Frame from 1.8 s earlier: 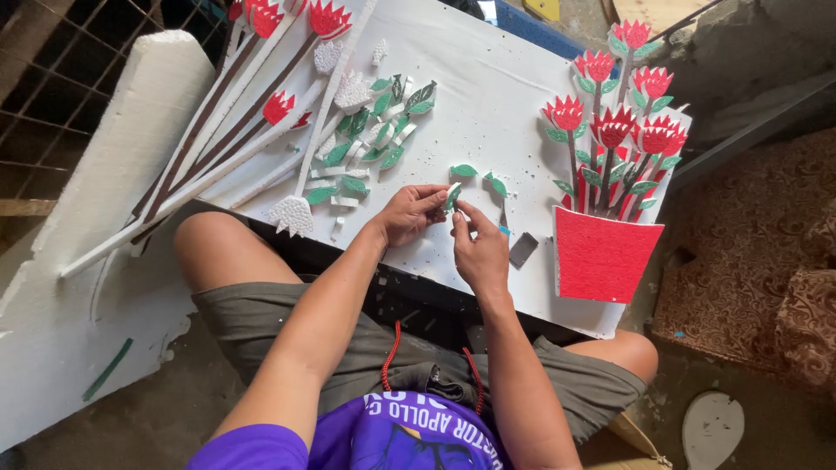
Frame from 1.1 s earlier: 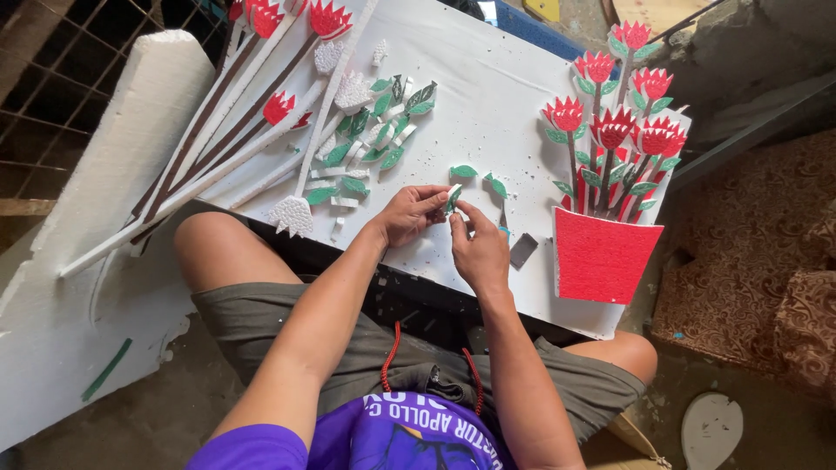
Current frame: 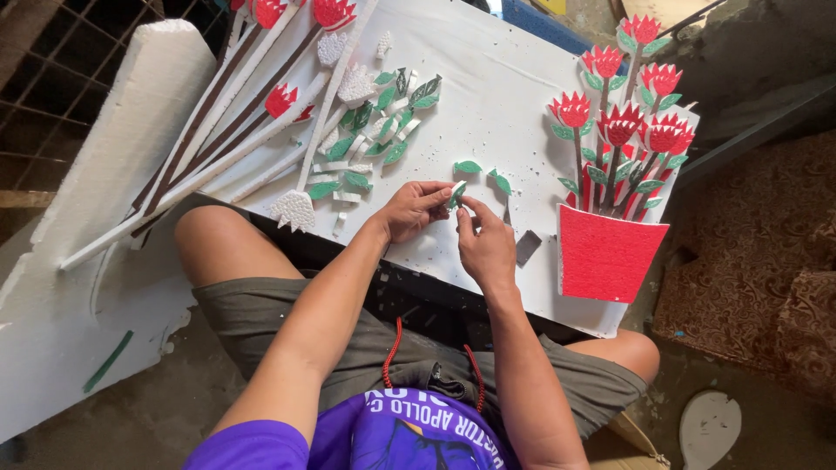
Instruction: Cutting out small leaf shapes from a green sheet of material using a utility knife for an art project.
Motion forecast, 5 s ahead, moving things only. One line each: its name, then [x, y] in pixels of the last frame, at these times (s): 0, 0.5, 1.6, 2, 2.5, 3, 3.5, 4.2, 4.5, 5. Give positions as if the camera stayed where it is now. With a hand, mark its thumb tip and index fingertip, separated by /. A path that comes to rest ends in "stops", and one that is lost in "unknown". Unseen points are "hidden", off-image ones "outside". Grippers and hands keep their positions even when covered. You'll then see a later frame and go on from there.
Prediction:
green foam leaf: [456, 195] [456, 195] [452, 190] [451, 185] [454, 167] [453, 155] [510, 140] [518, 158] stops
green foam leaf: [500, 183] [500, 183] [500, 183] [500, 183] [500, 183] [500, 183] [500, 183] [483, 162] [490, 157] [503, 149]
wooden-handled carving tool: [468, 222] [469, 221] [476, 239] [472, 239] [470, 238] [471, 238] [471, 238] [479, 244] stops
left hand: [454, 190]/[462, 186] [454, 189]/[462, 185] [446, 184]/[459, 179] [444, 181]/[450, 153] [461, 186]/[460, 149] [459, 178]/[453, 131] [505, 145]/[525, 121] [478, 167]/[477, 158] [504, 170]/[509, 165] [503, 166]/[515, 148]
right hand: [460, 211]/[461, 198] [460, 211]/[461, 196] [478, 216]/[469, 211] [471, 218]/[458, 222] [473, 216]/[458, 222] [473, 216]/[459, 224] [474, 216]/[461, 225] [488, 225]/[468, 229] [493, 225]/[470, 228] [488, 230]/[468, 228]

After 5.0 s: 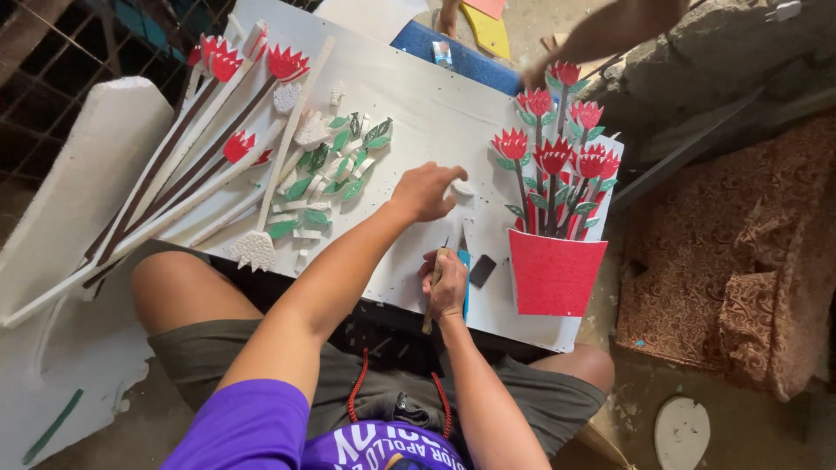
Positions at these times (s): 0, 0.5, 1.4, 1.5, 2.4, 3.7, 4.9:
green foam leaf: [451, 181] [462, 173] [419, 238] stops
left hand: [452, 198]/[462, 181] [466, 178]/[466, 168] [414, 242]/[417, 220] [416, 245]/[417, 222] [411, 238]/[416, 225] stops
right hand: [442, 258]/[425, 258] [440, 257]/[425, 258] [433, 242]/[427, 243] [433, 240]/[430, 239] [428, 253]/[425, 238] [419, 252]/[422, 237] [418, 267]/[420, 255]

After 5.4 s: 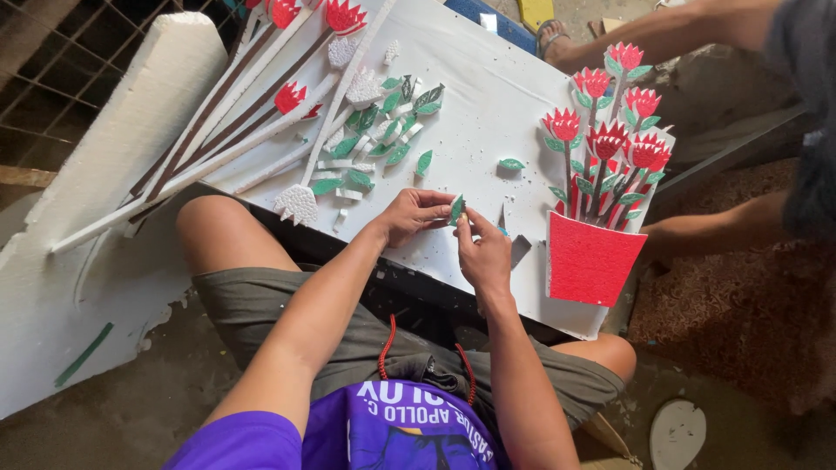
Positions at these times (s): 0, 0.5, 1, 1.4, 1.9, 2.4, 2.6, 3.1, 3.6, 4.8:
right hand: [463, 221]/[463, 207] [459, 222]/[461, 209] [456, 233]/[458, 222] [464, 225]/[466, 213] [461, 219]/[462, 208] [456, 230]/[458, 219] [453, 233]/[454, 224] [474, 227]/[473, 214] [455, 223]/[460, 209] [452, 228]/[455, 213]

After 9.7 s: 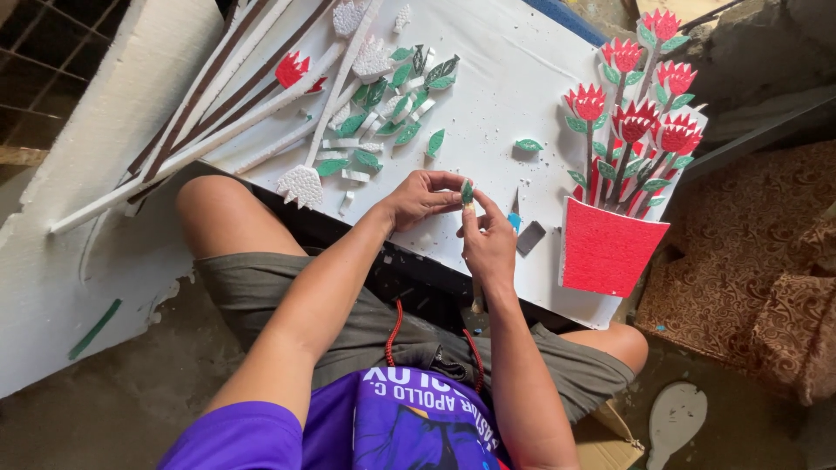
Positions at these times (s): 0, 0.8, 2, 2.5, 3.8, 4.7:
wooden-handled carving tool: [472, 222] [487, 215] [480, 226] [478, 227] [496, 269] [528, 254]
blue utility knife: [515, 223] [515, 223] [515, 223] [515, 223] [479, 244] [505, 237]
right hand: [468, 210]/[472, 190] [484, 203]/[482, 198] [474, 215]/[475, 208] [472, 214]/[472, 207] [469, 269]/[481, 256] [492, 255]/[506, 242]

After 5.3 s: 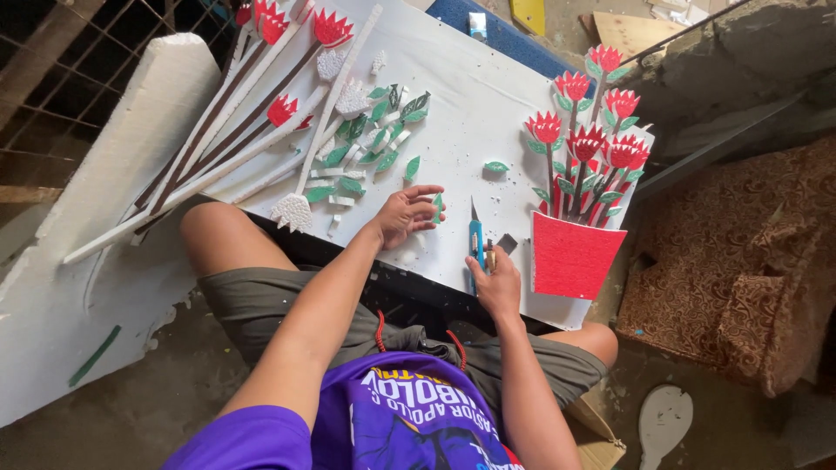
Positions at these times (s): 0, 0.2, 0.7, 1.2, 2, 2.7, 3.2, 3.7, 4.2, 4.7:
wooden-handled carving tool: [491, 261] [499, 255] [466, 248] [451, 242] stops
right hand: [467, 259]/[481, 250] [486, 245]/[495, 241] [464, 240]/[464, 230] [447, 231]/[448, 216] [448, 231]/[450, 214] [451, 228]/[448, 215] stops

